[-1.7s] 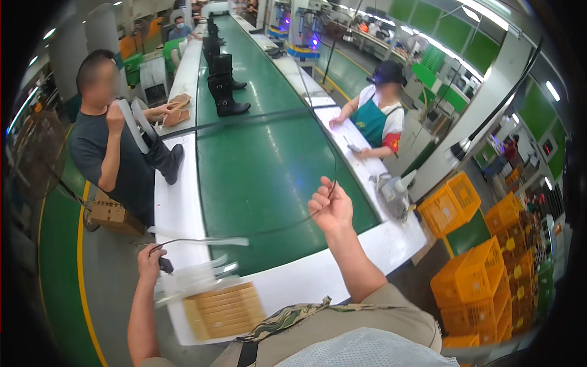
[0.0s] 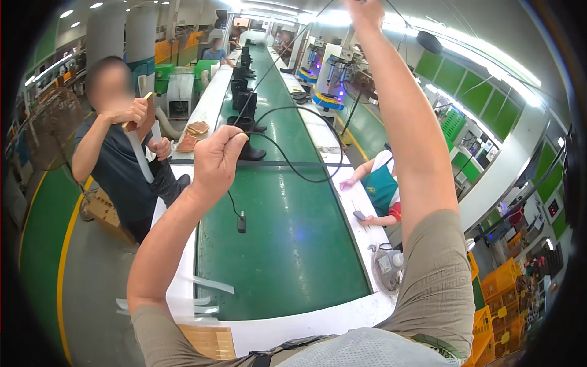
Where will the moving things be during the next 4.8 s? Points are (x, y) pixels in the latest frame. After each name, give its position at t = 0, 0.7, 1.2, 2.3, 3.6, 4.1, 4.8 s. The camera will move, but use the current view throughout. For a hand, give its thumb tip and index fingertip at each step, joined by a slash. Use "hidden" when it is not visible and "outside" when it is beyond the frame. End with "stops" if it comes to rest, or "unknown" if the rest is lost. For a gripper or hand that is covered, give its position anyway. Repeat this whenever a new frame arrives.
black cable with plug adapter: (261, 124) (234, 118) (285, 164) (333, 177) (320, 166) (395, 134) (355, 64)
black power strip: hidden (345, 19) (355, 106) (398, 134) (375, 114) hidden hidden
left hand: (242, 134)/(242, 139) (225, 89)/(230, 104) (345, 77)/(338, 87) (431, 96)/(421, 99) (414, 82)/(407, 85) (433, 86)/(441, 83) (414, 9)/(427, 5)
right hand: outside/(360, 1) (345, 37)/(351, 39) (355, 131)/(353, 122) (388, 152)/(390, 148) (372, 138)/(378, 137) (384, 56)/(390, 56) outside

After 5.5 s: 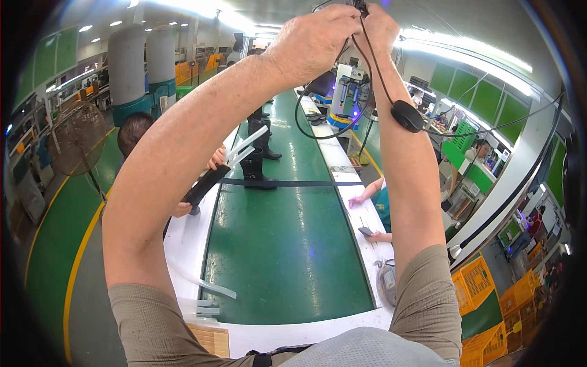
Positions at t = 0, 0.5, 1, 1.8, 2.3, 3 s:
black cable with plug adapter: (321, 96) hidden hidden (321, 83) stops
black flexible shaft with metal tool head: (456, 250) (456, 250) (456, 250) (456, 250) (467, 239) (369, 157)
left hand: (345, 36)/(360, 27) (350, 43)/(369, 33) (254, 125)/(267, 101) (275, 269)/(281, 246) (332, 294)/(342, 275) (301, 278)/(302, 263)
right hand: (348, 11)/(360, 17) (343, 8)/(359, 14) (329, 16)/(348, 21) (426, 267)/(421, 269) (534, 106)/(526, 96) (418, 39)/(413, 36)

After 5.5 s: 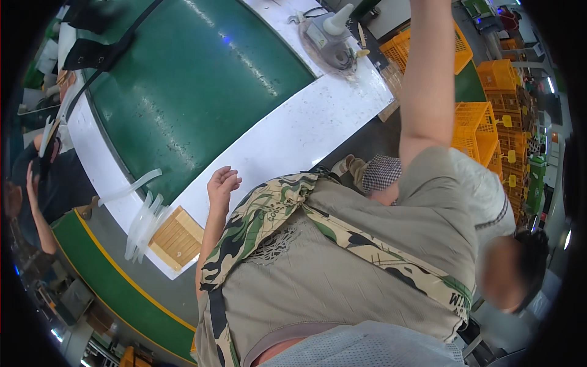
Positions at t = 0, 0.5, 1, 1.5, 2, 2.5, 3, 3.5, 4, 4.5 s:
small glue brush: (360, 54) (355, 57) (351, 59) (360, 60) (354, 64) (319, 67) (314, 71) (322, 81) (323, 88) hidden
left hand: (232, 177)/(229, 168) (249, 182)/(234, 174) (255, 181)/(236, 172) (257, 178)/(237, 170) (259, 170)/(249, 165) (265, 165)/(248, 162) (464, 135)/(458, 118) (499, 156)/(497, 144) (496, 149)/(494, 142) (507, 138)/(504, 126)
right hand: outside (360, 56)/(363, 57) (352, 54)/(352, 56) (364, 57)/(362, 57) (355, 56)/(353, 59) (320, 59)/(319, 61) (317, 66)/(318, 65) (326, 75)/(327, 73) (327, 82)/(326, 79) (309, 89)/(309, 88)

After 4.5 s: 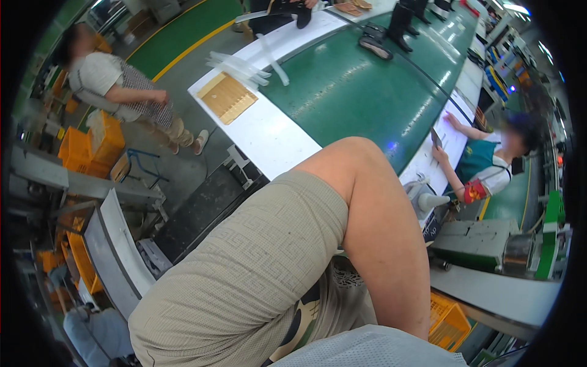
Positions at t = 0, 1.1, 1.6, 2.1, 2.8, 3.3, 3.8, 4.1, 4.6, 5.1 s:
small glue brush: hidden (369, 201) (366, 205) (366, 212) (365, 209) (362, 197) (352, 189) stops
left hand: outside/(416, 364) (245, 254)/(257, 234) (251, 230)/(254, 223) (254, 216)/(259, 206) (264, 202)/(266, 195) (259, 199)/(256, 194) (217, 202)/(214, 205) (240, 195)/(239, 193) (228, 202)/(225, 204) (243, 199)/(240, 200)
right hand: (368, 200)/(369, 202) (375, 200)/(376, 202) (372, 204)/(372, 205) (373, 210)/(374, 212) (374, 208)/(373, 211) (371, 196)/(368, 199) (359, 188)/(360, 191) stops

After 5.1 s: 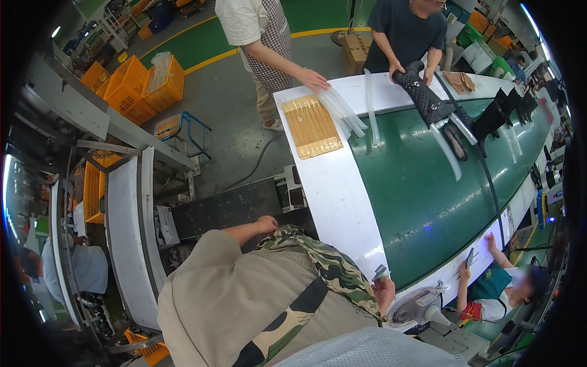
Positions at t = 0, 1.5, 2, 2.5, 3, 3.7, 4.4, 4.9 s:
small glue brush: (381, 274) (365, 299) (361, 303) (365, 299) (355, 303) (372, 288) (377, 303) (406, 319)
tall black boot with buckles and plastic strips: (423, 95) (423, 95) (436, 176) (444, 172) (446, 158) (415, 169) (353, 184) (360, 184)
left hand: (279, 230)/(276, 228) (384, 205)/(402, 197) (394, 191)/(415, 194) (416, 185)/(432, 184) (434, 160)/(438, 157) (395, 165)/(405, 149) (331, 227)/(334, 218) (353, 197)/(363, 189)
right hand: (387, 276)/(385, 278) (370, 302)/(367, 303) (366, 307)/(363, 308) (370, 303)/(367, 305) (359, 309)/(355, 310) (378, 292)/(375, 294) (382, 306)/(380, 307) (404, 319)/(405, 321)

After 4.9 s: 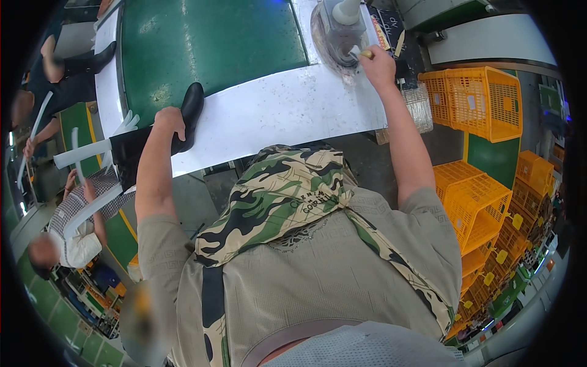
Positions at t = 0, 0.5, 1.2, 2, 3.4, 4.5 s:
small glue brush: (361, 53) (346, 52) (361, 58) (325, 43) (158, 248) (152, 269)
tall black boot with buckles and plastic strips: (160, 138) (162, 140) (156, 130) (84, 214) (198, 271) (211, 257)
left hand: (179, 138)/(175, 122) (181, 139)/(177, 125) (154, 127)/(143, 106) (118, 199)/(94, 175) (192, 254)/(177, 246) (227, 243)/(210, 235)
right hand: (361, 56)/(366, 54) (352, 54)/(352, 52) (364, 59)/(371, 61) (335, 41)/(332, 42) (160, 254)/(153, 245) (158, 268)/(148, 266)

